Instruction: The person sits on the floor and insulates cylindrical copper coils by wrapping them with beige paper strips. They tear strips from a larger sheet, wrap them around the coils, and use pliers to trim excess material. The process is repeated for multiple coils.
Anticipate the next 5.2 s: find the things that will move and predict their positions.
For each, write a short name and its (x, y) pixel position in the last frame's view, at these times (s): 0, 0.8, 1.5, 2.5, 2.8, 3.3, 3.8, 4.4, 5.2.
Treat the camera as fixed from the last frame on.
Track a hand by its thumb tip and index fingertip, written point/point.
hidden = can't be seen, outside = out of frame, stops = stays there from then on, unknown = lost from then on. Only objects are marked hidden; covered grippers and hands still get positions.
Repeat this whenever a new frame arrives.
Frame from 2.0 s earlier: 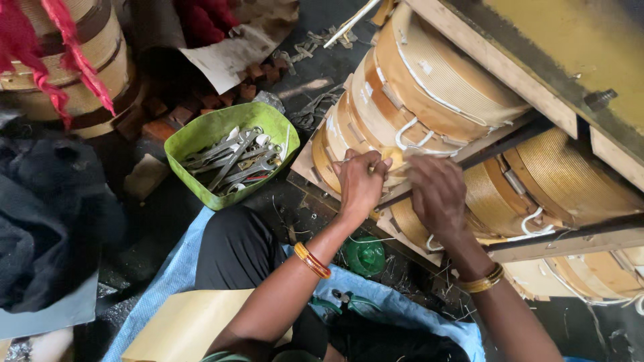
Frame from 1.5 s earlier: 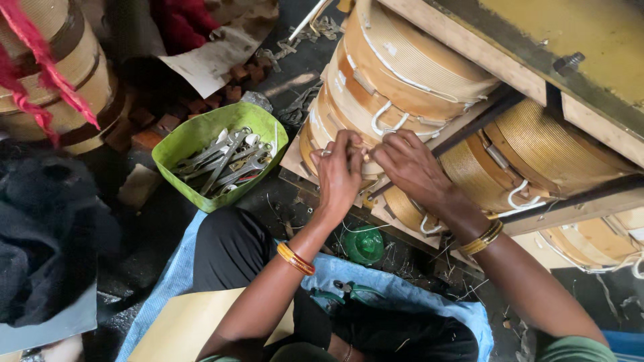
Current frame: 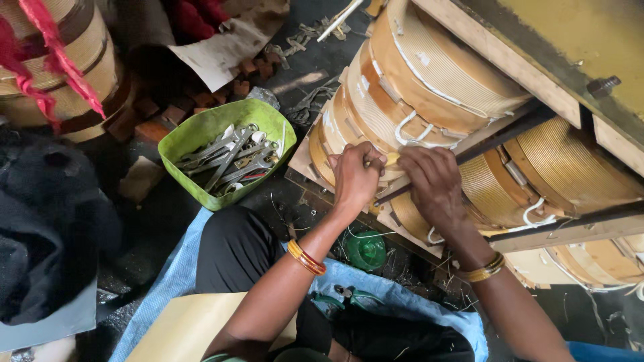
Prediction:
large beige paper sheet: (201, 324) (201, 324) (201, 324) (201, 324) (229, 336) (258, 332) (297, 327) (262, 349) (294, 322)
folded beige paper strip: hidden hidden hidden hidden hidden hidden hidden (366, 316) (429, 351)
left hand: (381, 158)/(380, 162) (382, 166)/(384, 161) (373, 164)/(375, 161) (366, 166)/(353, 158) (278, 288)/(276, 265) (291, 302)/(289, 292) (325, 301)/(313, 298) (318, 281)/(304, 290) (415, 327)/(417, 322)
right hand: (413, 169)/(398, 154) (406, 180)/(419, 156) (395, 182)/(399, 175) (342, 255)/(346, 244) (300, 299)/(307, 287) (331, 301)/(326, 285) (388, 302)/(384, 296) (405, 309)/(396, 308) outside

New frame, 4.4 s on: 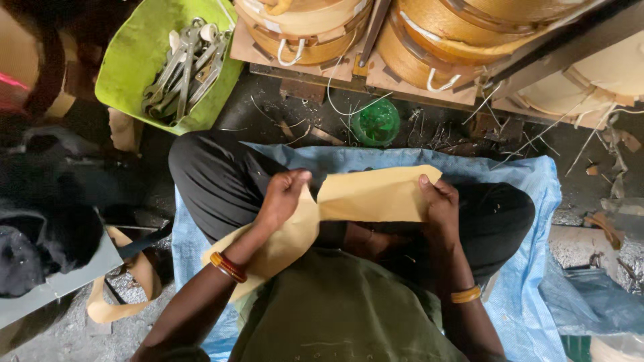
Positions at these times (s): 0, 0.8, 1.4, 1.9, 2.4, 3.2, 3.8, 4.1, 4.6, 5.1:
large beige paper sheet: (274, 246) (308, 212) stops
folded beige paper strip: (377, 195) (458, 214) (484, 251) (477, 251) (475, 252) (478, 253) (484, 255) (416, 232) (317, 142) (338, 155)
left hand: (311, 174)/(303, 186) (435, 195)/(441, 187) (452, 222)/(470, 229) (452, 233)/(461, 226) (447, 231)/(448, 223) (446, 252)/(464, 252) (440, 252)/(444, 253) (366, 239)/(371, 236) (280, 178)/(301, 154) (335, 134)/(344, 129)
right hand: (423, 177)/(412, 178) (521, 231)/(506, 226) (547, 271)/(524, 265) (516, 270)/(527, 252) (514, 275)/(515, 263) (525, 263)/(520, 255) (480, 220)/(507, 202) (484, 210)/(514, 194) (358, 140)/(375, 111) (363, 135)/(372, 110)

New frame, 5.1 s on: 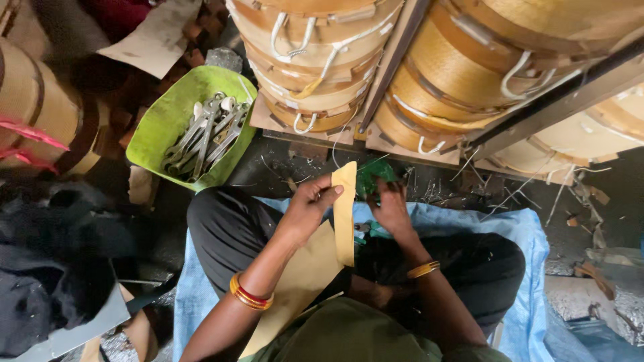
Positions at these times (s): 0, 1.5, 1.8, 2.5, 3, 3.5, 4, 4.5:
folded beige paper strip: (344, 209) (598, 200) (603, 179) (607, 170) (600, 180) (623, 170) (618, 162) (630, 163)
left hand: (342, 191)/(349, 186) (606, 166)/(633, 138) outside (621, 144)/outside (611, 144)/outside (608, 162)/(637, 143) (598, 154)/(616, 135) (582, 154)/(610, 134)
right hand: (363, 192)/(371, 170) (639, 179)/(630, 172) (636, 150)/(635, 139) (599, 150)/(611, 136) (599, 158)/(636, 140) (625, 163)/(610, 152) (610, 160)/(601, 156) outside/(628, 177)

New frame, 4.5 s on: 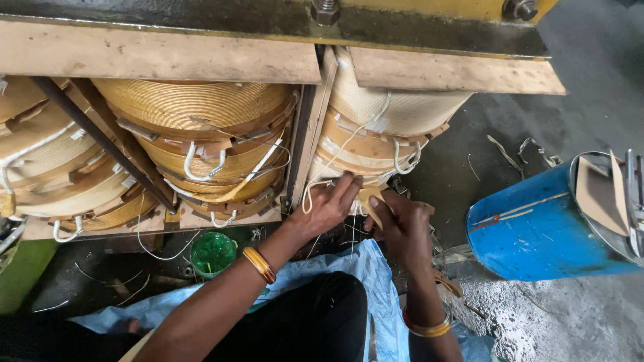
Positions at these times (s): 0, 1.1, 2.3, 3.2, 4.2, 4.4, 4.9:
folded beige paper strip: (370, 199) (402, 197) (374, 191) (395, 195) (375, 166) (374, 168) (379, 193)
left hand: (345, 197)/(355, 178) (358, 189)/(363, 172) (358, 198)/(370, 177) (357, 192)/(363, 178) (370, 186)/(370, 175) (373, 183)/(370, 181) (366, 190)/(372, 178)
right hand: (372, 201)/(369, 212) (376, 185)/(381, 176) (364, 194)/(380, 182) (405, 181)/(389, 195) (386, 184)/(383, 172) (378, 193)/(383, 174) (370, 192)/(384, 179)

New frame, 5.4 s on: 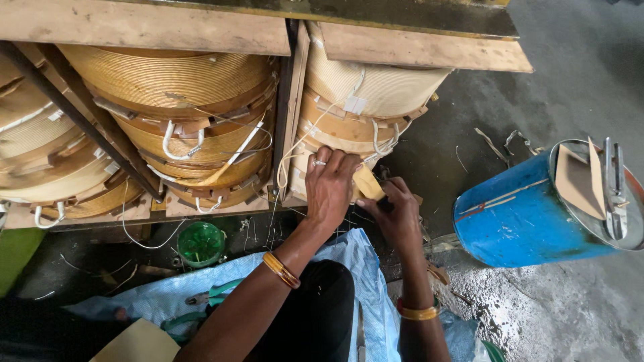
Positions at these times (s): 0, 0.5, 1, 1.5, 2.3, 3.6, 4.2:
folded beige paper strip: (367, 183) (382, 179) (385, 165) (388, 155) (367, 170) (386, 163) (374, 156)
left hand: (354, 167)/(357, 159) (347, 179)/(352, 163) (350, 162)/(341, 162) (362, 171)/(357, 159) (355, 172)/(359, 161) (355, 162)/(352, 163) (360, 160)/(353, 161)
right hand: (361, 201)/(378, 194) (390, 174)/(381, 189) (366, 164)/(369, 157) (371, 169)/(366, 163) (360, 172)/(374, 167) (434, 163)/(416, 163) (407, 181)/(414, 146)

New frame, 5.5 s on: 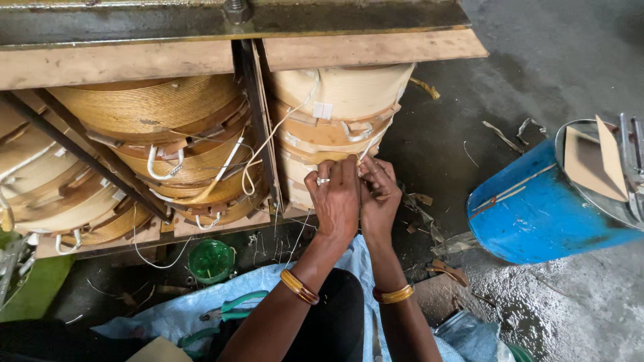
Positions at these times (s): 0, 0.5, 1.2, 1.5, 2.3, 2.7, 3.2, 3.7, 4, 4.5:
folded beige paper strip: (358, 164) (363, 164) (373, 182) (376, 172) (358, 152) (361, 157) (362, 157) (360, 158) (361, 158) (364, 162)
left hand: (352, 173)/(352, 158) (352, 166)/(354, 163) (354, 171)/(352, 170) (352, 163)/(351, 158) (347, 162)/(339, 162) (352, 176)/(350, 157) (360, 169)/(354, 163) stops
right hand: (357, 178)/(364, 155) (353, 173)/(361, 159) (373, 179)/(367, 191) (387, 169)/(383, 185) (365, 157)/(368, 153) (367, 155)/(367, 152) (364, 161)/(367, 151) (342, 165)/(367, 156) (352, 166)/(369, 149) (359, 171)/(369, 160)

